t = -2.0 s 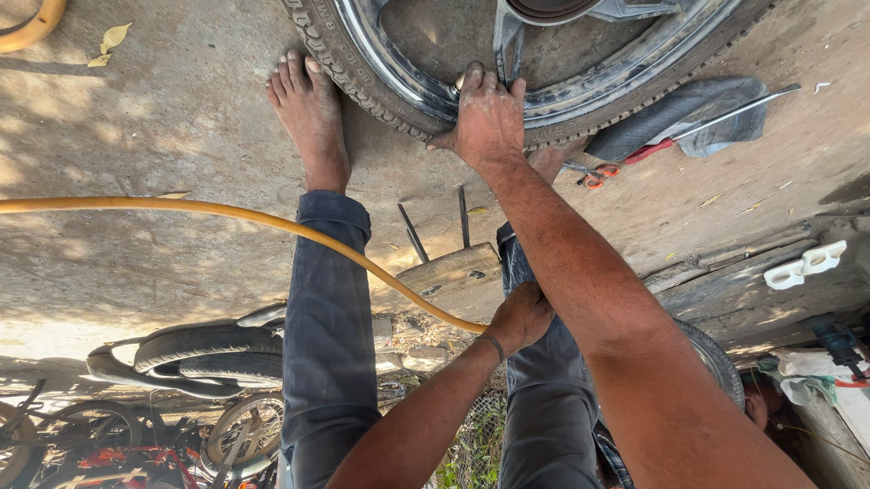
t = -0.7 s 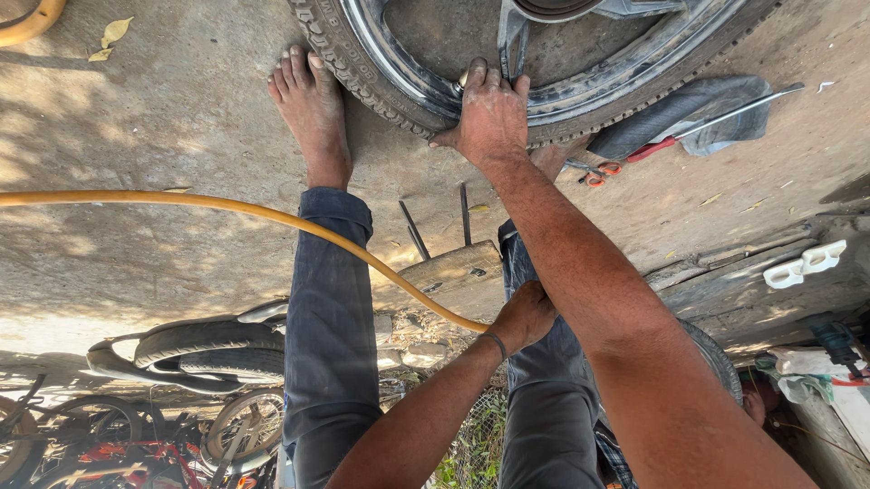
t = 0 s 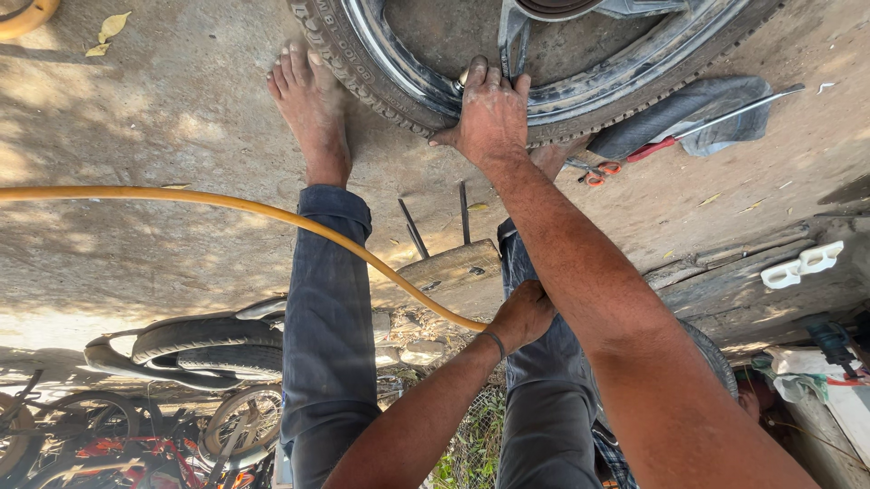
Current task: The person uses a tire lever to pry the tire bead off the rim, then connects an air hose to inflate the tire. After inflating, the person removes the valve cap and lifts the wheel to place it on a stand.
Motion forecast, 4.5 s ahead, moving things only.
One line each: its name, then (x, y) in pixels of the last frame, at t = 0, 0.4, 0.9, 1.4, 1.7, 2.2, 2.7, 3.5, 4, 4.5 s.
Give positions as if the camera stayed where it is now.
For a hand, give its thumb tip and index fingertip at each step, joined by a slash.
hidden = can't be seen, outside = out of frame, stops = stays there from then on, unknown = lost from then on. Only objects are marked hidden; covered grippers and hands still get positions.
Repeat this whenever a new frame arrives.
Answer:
yellow air hose: (279, 213) (278, 214) (282, 215) (285, 217) (278, 214) (259, 212) (261, 204) (298, 148) stops
left hand: (562, 289)/(554, 313) (562, 289)/(554, 313) (561, 287)/(555, 310) (561, 286)/(557, 309) (553, 295)/(550, 302) (568, 296)/(567, 285) (559, 291)/(553, 275) (518, 215)/(518, 220) (506, 211)/(508, 217) (489, 185)/(506, 197)

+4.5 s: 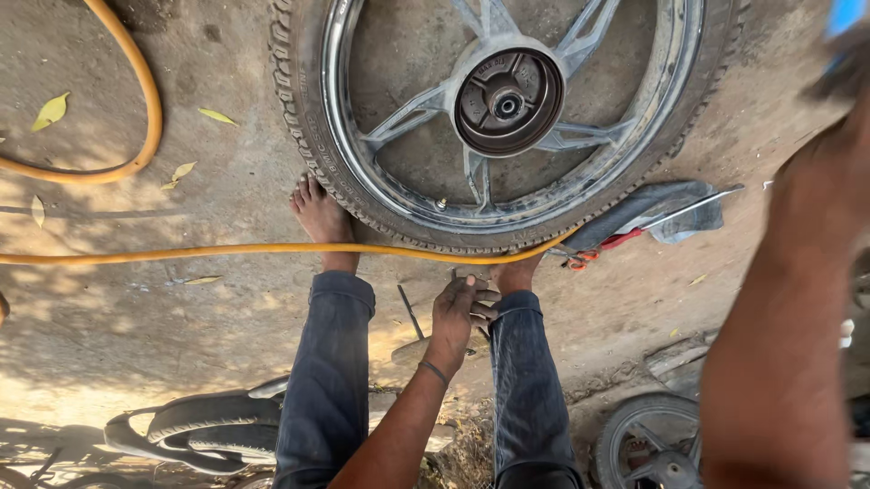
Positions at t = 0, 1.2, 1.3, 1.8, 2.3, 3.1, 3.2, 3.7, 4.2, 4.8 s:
motorcycle wheel with knobby tire: (506, 98) (506, 98) (506, 98) (506, 98) (506, 98) (506, 98) (506, 98) (506, 98) (506, 98) (439, 158)
pressure gauge with blue hose: (847, 19) (411, 264) (413, 263) (415, 258) (420, 258) (381, 249) (395, 237) hidden hidden hidden
left hand: (469, 275)/(486, 285) (371, 260)/(409, 252) (375, 261)/(413, 252) (357, 258)/(409, 245) (359, 255)/(408, 243) (346, 247)/(391, 233) (355, 247)/(398, 232) (406, 252)/(428, 251) (407, 254)/(424, 254) (410, 188)/(395, 174)
right hand: outside/(834, 82) (465, 199)/(476, 186) (454, 199)/(462, 190) (440, 187)/(453, 187) (439, 188)/(457, 188) (452, 315)/(465, 320) (477, 312)/(492, 307) (759, 122)/(771, 128) (427, 364)/(427, 354) (426, 356)/(423, 348)

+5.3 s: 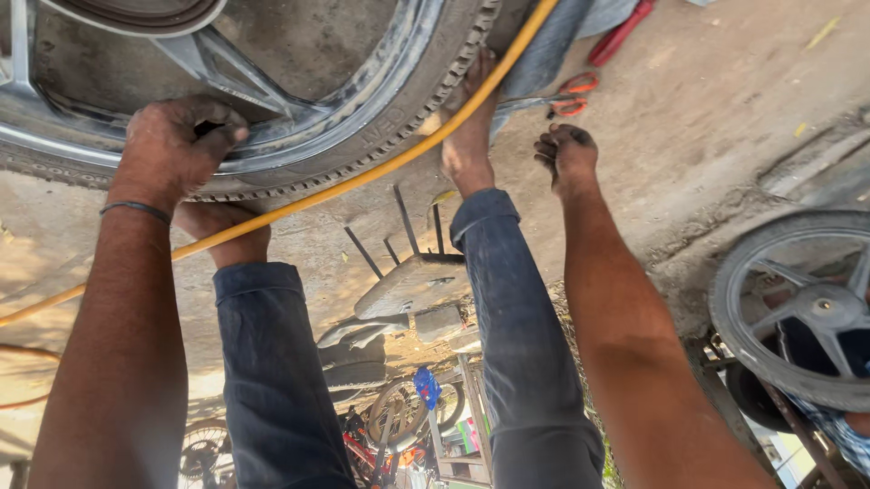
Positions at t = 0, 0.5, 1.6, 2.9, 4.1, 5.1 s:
motorcycle wheel with knobby tire: (190, 48) (172, 50) outside stops
left hand: (243, 137)/(227, 120) (243, 134)/(219, 124) (265, 223)/(230, 195) (394, 252)/(400, 246) (391, 249)/(397, 243) (386, 248)/(391, 238)
right hand: (553, 123)/(552, 119) (545, 118)/(540, 118) (261, 111)/(260, 90) (265, 95)/(303, 93) (267, 99)/(304, 89) (269, 104)/(295, 86)

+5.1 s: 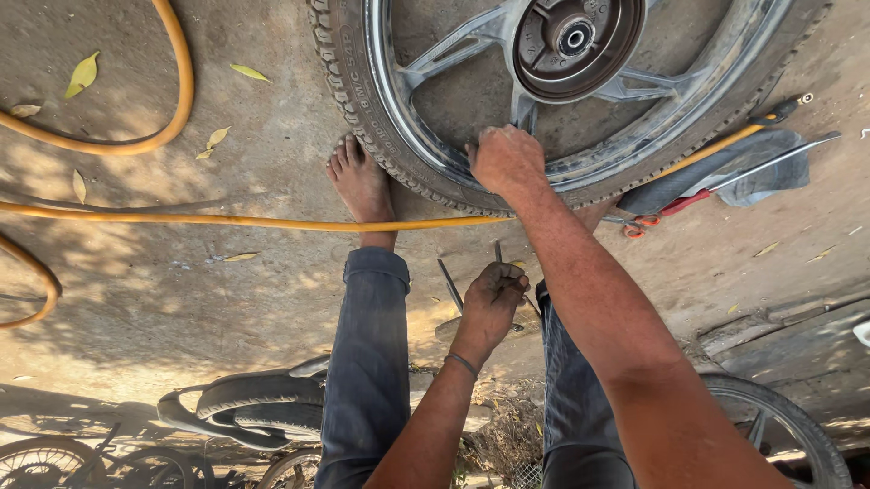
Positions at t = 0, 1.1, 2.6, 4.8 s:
motorcycle wheel with knobby tire: (574, 43) (574, 43) (693, 137) hidden
left hand: (520, 280)/(520, 275) (519, 282)/(513, 275) (345, 179)/(355, 164) unknown
right hand: (472, 150)/(488, 146) (471, 147)/(485, 150) (838, 283)/(766, 249) unknown

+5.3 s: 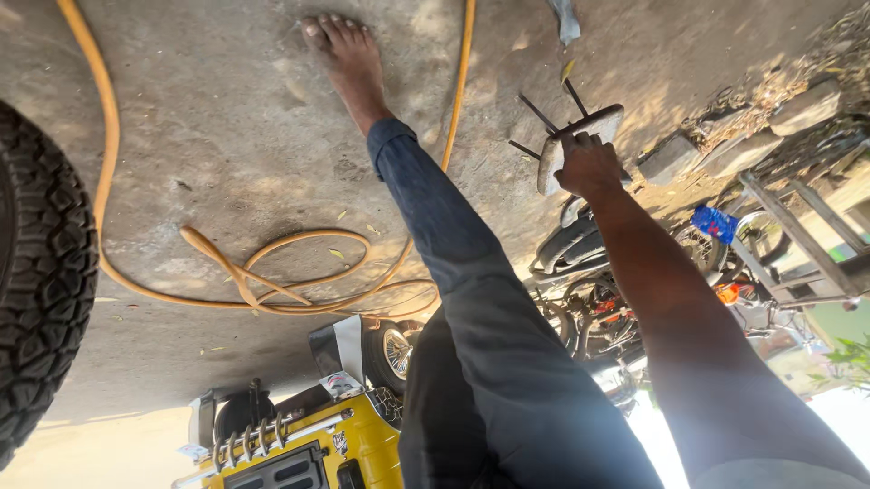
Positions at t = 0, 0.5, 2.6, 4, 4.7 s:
small wooden stool with metal legs: (578, 143) (588, 145) (233, 299) hidden hidden
right hand: (560, 172)/(568, 140) (558, 151)/(558, 149) (264, 356)/(273, 337) outside outside

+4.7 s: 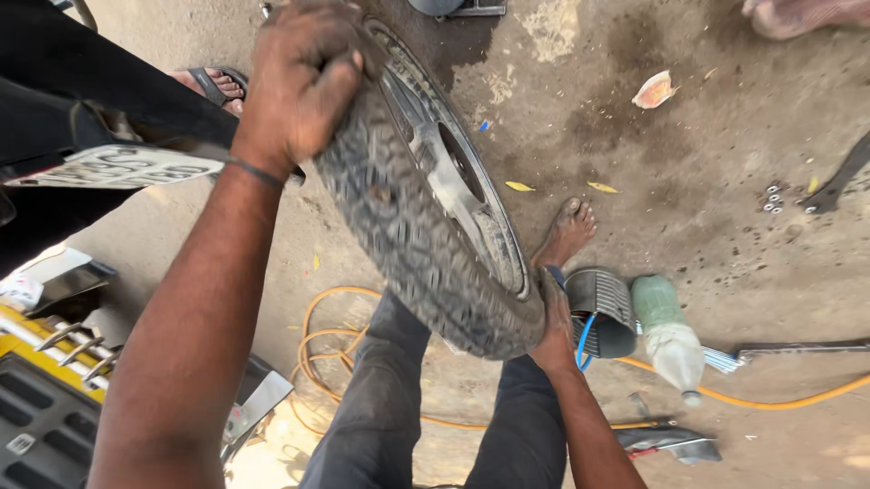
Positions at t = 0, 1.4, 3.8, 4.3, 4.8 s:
motorcycle wheel with knobby tire: (428, 204) outside (306, 35) stops
left hand: (348, 57)/(359, 61) (382, 294)/(379, 248) (437, 170)/(439, 131) (380, 156)/(378, 145) (413, 152)/(407, 155)
right hand: (514, 314)/(547, 269) outside unknown

